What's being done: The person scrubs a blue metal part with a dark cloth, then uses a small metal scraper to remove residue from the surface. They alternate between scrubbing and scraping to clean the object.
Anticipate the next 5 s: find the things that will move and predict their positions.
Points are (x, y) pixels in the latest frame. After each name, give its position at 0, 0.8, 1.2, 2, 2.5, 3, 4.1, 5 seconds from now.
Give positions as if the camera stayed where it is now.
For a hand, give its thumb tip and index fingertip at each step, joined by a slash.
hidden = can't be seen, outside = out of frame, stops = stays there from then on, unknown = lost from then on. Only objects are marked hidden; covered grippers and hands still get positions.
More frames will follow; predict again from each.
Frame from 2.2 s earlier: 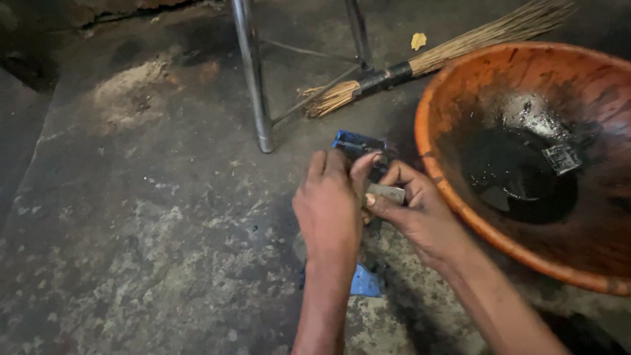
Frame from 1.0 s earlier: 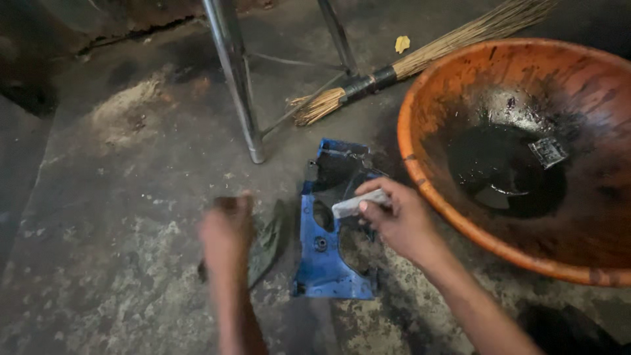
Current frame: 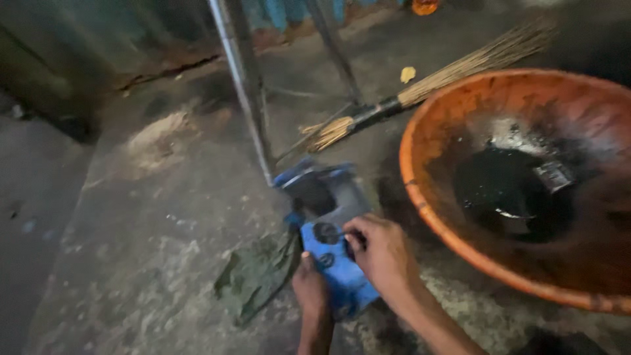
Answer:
blue metal housing part: (328, 227) (328, 220) (332, 224) (337, 214) (320, 217) (325, 187) (333, 173) (328, 177)
small flat metal scraper: (343, 235) (360, 224) (365, 209) (352, 223) (353, 223) (329, 210) (347, 198) (340, 198)
left hand: (306, 251)/(320, 267) (325, 247)/(337, 253) (272, 225)/(246, 215) (291, 230)/(270, 245) (268, 218)/(258, 213) (298, 223)/(280, 210) (328, 209)/(300, 174) (318, 217)/(290, 182)
right hand: (346, 235)/(346, 228) (375, 228)/(370, 219) (375, 208)/(374, 199) (361, 231)/(368, 226) (364, 235)/(369, 229) (344, 223)/(337, 209) (352, 204)/(352, 191) (360, 205)/(343, 186)

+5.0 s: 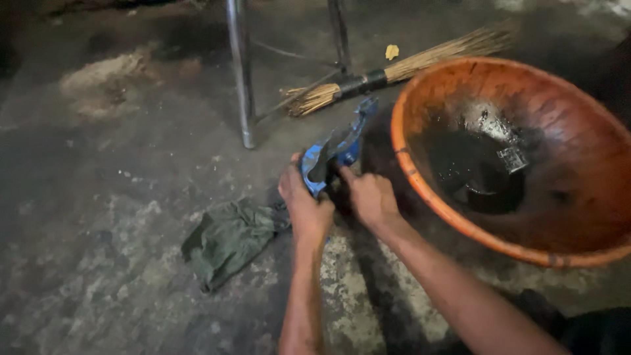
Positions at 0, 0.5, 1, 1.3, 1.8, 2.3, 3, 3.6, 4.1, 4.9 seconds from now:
blue metal housing part: (337, 151) (349, 157) (358, 163) (358, 163) (358, 163) (349, 164) (341, 172) (340, 171) (350, 169) (348, 173)
small flat metal scraper: (338, 176) (349, 188) (355, 193) (355, 184) (356, 193) (347, 196) (350, 203) (344, 211) (364, 192) (361, 204)
left hand: (319, 191)/(296, 151) (330, 199)/(309, 157) (341, 200)/(321, 156) (338, 202)/(318, 158) (337, 203)/(322, 158) (335, 202)/(310, 158) (327, 194)/(304, 162) (325, 194)/(304, 162) (330, 202)/(311, 159) (326, 199)/(310, 161)
right hand: (357, 185)/(342, 164) (353, 195)/(348, 179) (352, 202)/(351, 188) (374, 205)/(361, 182) (371, 208)/(366, 189) (362, 214)/(358, 193) (361, 229)/(355, 197) (360, 231)/(358, 197) (366, 194)/(370, 194) (368, 204)/(371, 198)

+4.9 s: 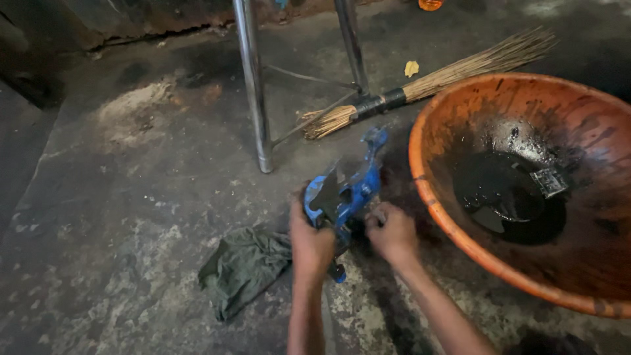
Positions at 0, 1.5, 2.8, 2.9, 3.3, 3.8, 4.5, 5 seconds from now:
blue metal housing part: (344, 193) (354, 184) (349, 182) stops
small flat metal scraper: (363, 221) (346, 223) (344, 215) (352, 211) (351, 217) (353, 199) (350, 196) (356, 202)
left hand: (324, 221)/(305, 182) (334, 227)/(312, 180) (338, 224)/(308, 178) (339, 224)/(309, 179) (341, 227)/(309, 179) (336, 225)/(307, 181) (333, 226)/(307, 180) (335, 221)/(308, 180)
right hand: (370, 220)/(373, 214) (359, 226)/(350, 232) (353, 215)/(345, 227) (357, 208)/(346, 218) (361, 212)/(350, 224) (361, 197)/(352, 209) (363, 192)/(357, 204) (365, 194)/(365, 202)

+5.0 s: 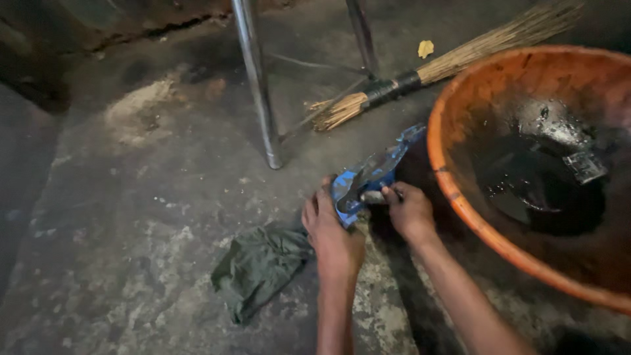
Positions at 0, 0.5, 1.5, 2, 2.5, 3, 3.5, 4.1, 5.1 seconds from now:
small flat metal scraper: (375, 197) (373, 202) (366, 213) (363, 202) (365, 210) (372, 204) (370, 216) (364, 210) (361, 212)
right hand: (384, 189)/(385, 197) (384, 189)/(387, 193) (376, 212)/(369, 223) (374, 199)/(377, 208) (377, 216)/(373, 225) (381, 208)/(382, 206) (379, 216)/(379, 222) (377, 214)/(374, 222) (360, 218)/(363, 220)

